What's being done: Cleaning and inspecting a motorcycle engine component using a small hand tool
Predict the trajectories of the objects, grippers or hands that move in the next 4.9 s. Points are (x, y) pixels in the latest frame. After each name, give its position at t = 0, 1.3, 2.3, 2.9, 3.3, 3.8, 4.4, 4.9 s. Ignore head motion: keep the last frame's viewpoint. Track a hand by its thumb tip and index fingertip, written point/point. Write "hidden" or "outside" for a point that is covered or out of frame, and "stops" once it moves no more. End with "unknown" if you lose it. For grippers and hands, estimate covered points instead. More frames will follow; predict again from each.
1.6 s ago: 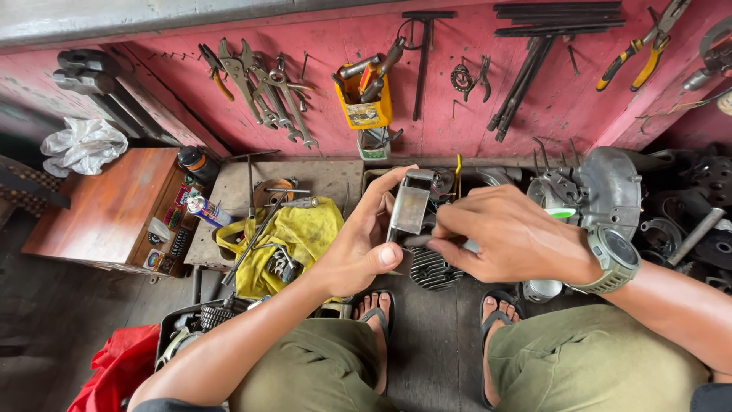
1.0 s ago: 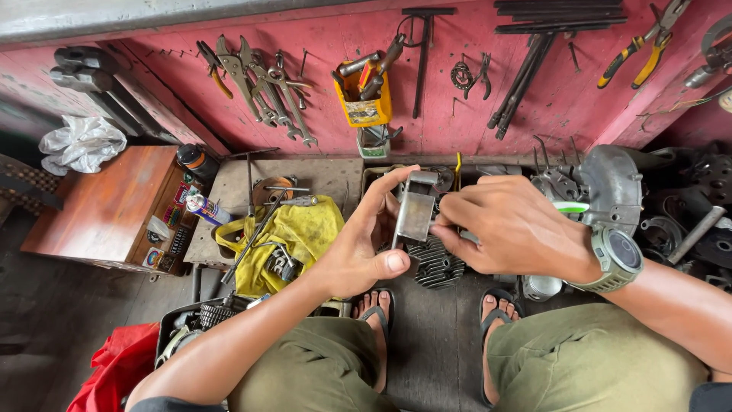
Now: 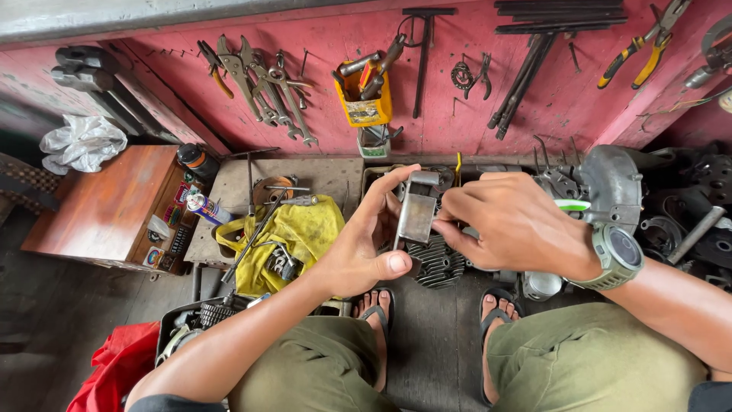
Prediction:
round metal clutch housing: (416, 212) (417, 216) (416, 216) (417, 218) (416, 222) (403, 216) (395, 211) (402, 226)
green and white toothbrush: (562, 206) (553, 207) (558, 208) (554, 211) (561, 206) (597, 202) (579, 196) (576, 184)
left hand: (405, 262)/(409, 164) (412, 274)/(412, 166) (410, 274)/(408, 166) (416, 281)/(407, 163) (418, 281)/(407, 165) (402, 263)/(402, 163) (376, 225)/(407, 167) (389, 241)/(420, 187)
right hand: (441, 225)/(456, 221) (437, 234)/(452, 232) (440, 232)/(453, 230) (441, 238)/(452, 236) (445, 231)/(452, 225) (463, 190)/(478, 186) (440, 209)/(459, 206) (438, 207)/(470, 209)

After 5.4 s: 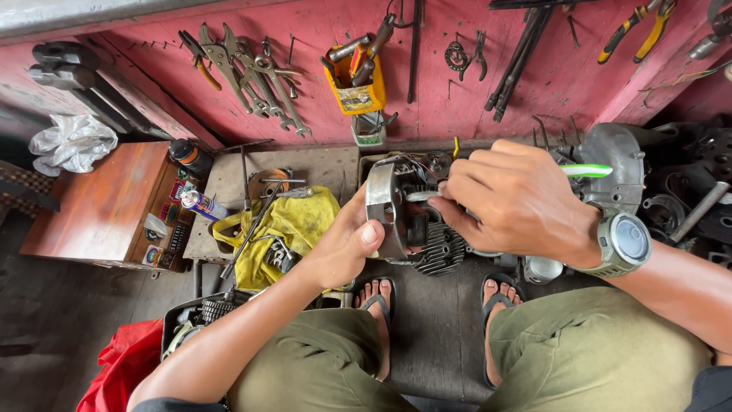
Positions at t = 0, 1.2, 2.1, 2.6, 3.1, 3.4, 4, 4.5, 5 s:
round metal clutch housing: (390, 212) (394, 210) (391, 208) (394, 216) (402, 225) (400, 222) (391, 211) (398, 214) (398, 214)
green and white toothbrush: (573, 171) (565, 182) (567, 181) (564, 180) (560, 178) (571, 177) (579, 169) (559, 176) (557, 177)
left hand: (376, 228)/(405, 186) (381, 224)/(413, 193) (375, 212)/(415, 183) (374, 206)/(429, 228) (387, 211)/(400, 240) (382, 204)/(380, 239) (379, 207)/(409, 191) (395, 231)/(408, 169) (389, 219)/(409, 171)
right hand: (429, 199)/(457, 196) (426, 206)/(452, 204) (424, 209)/(453, 208) (422, 215)/(451, 212) (423, 223)/(445, 212) (424, 206)/(457, 204) (443, 217)/(464, 206) (423, 215)/(447, 206) (422, 219)/(444, 206)

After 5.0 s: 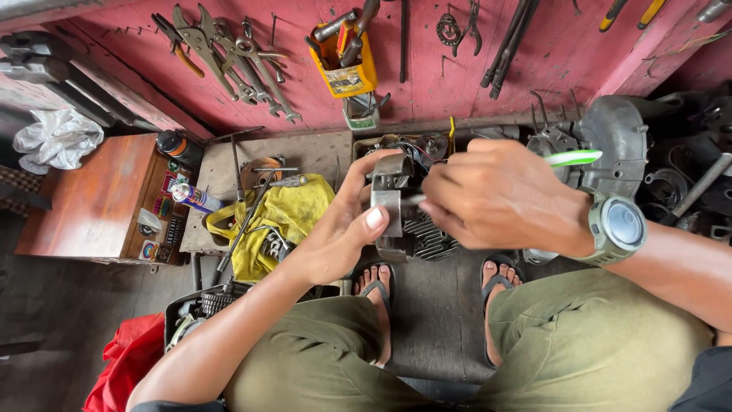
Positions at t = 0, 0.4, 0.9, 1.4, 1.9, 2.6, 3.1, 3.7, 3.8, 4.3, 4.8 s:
green and white toothbrush: (560, 159) (553, 162) (549, 166) (551, 160) (588, 132) (559, 155) (546, 163) (538, 165) (541, 163) (548, 168) (552, 161)
left hand: (381, 213)/(402, 158) (376, 211)/(401, 158) (376, 209)/(400, 161) (376, 206)/(399, 163) (365, 192)/(389, 154) (383, 215)/(394, 153) (407, 247)/(392, 142) (392, 237)/(401, 145) (395, 236)/(396, 145) (387, 236)/(401, 146) (377, 232)/(399, 147)
right hand: (417, 208)/(441, 193) (419, 218)/(445, 209) (416, 220)/(441, 210) (416, 208)/(440, 201) (464, 191)/(471, 181) (433, 200)/(454, 194) (423, 204)/(439, 199) (413, 219)/(438, 212) (414, 210)/(439, 202) (414, 214)/(437, 205) (416, 205)/(439, 196)

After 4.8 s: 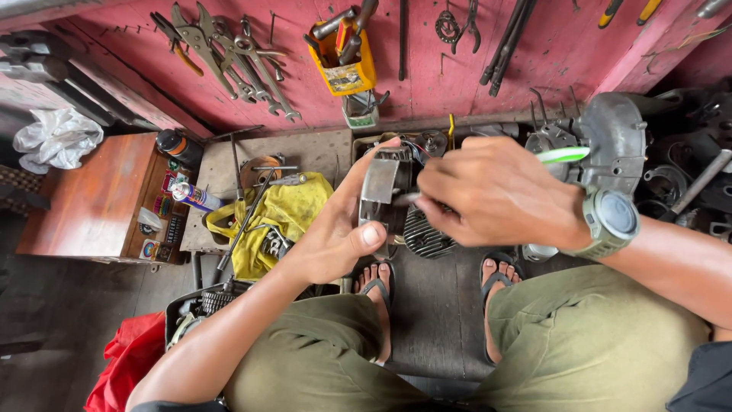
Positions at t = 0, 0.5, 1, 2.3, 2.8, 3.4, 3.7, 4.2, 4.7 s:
green and white toothbrush: (551, 157) (581, 147) (553, 163) (552, 158) (550, 158) (556, 151) stops
left hand: (377, 227)/(398, 143) (376, 230)/(398, 141) (379, 216)/(398, 152) (373, 207)/(392, 156) (373, 209)/(388, 151) (373, 215)/(397, 156) (377, 215)/(396, 152) (369, 210)/(399, 162) (370, 206)/(398, 167)
right hand: (415, 201)/(438, 193) (433, 173)/(460, 172) (425, 185)/(425, 177) (428, 194)/(416, 184) (423, 191)/(417, 181) (424, 174)/(428, 169) (422, 179)/(432, 176) stops

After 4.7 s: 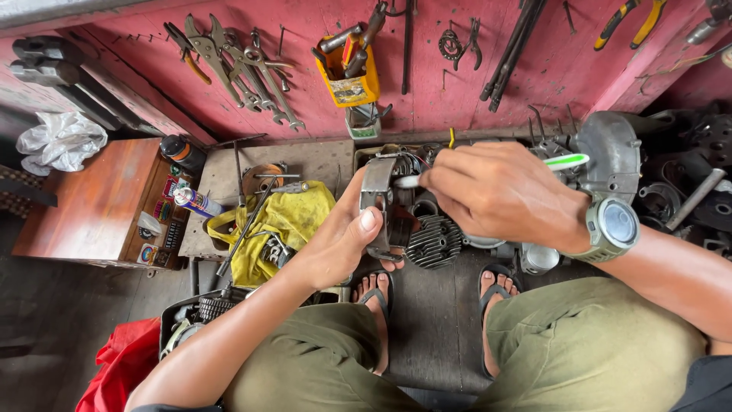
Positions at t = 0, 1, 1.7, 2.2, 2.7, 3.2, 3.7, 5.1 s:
left hand: (378, 213)/(403, 177) (374, 216)/(404, 174) (378, 221)/(398, 168) (352, 207)/(387, 160) (377, 225)/(399, 156) (380, 225)/(401, 157) (376, 226)/(400, 157) (370, 207)/(390, 182)
right hand: (428, 189)/(438, 185) (431, 183)/(429, 178) (428, 200)/(441, 198) (430, 195)/(447, 195) (432, 187)/(458, 189) (434, 185)/(456, 182) stops

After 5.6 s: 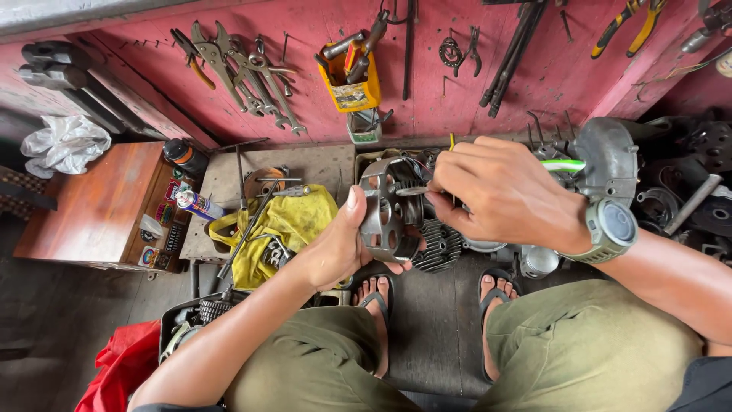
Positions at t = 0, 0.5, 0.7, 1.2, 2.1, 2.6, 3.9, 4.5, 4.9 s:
round metal clutch housing: (387, 209) (389, 208) (388, 208) (392, 212) (397, 218) (398, 222) (400, 221) (414, 205) (433, 187)
green and white toothbrush: (552, 165) (551, 168) (551, 166) (557, 166) (553, 163) (556, 160) (555, 170) (572, 168) (579, 145)
left hand: (356, 192)/(420, 208) (357, 185)/(416, 206) (358, 186)/(420, 213) (364, 188)/(406, 177) (373, 192)/(423, 192) (379, 205)/(414, 185) (379, 205)/(413, 196) (397, 179)/(438, 181) (404, 155)/(463, 171)
right hand: (425, 194)/(452, 189) (421, 191)/(448, 192) (422, 193)/(448, 194) (424, 186)/(455, 189) (425, 192)/(453, 191) (432, 197)/(454, 195) (429, 199)/(453, 197) (441, 183)/(459, 179) (460, 167)/(472, 164)

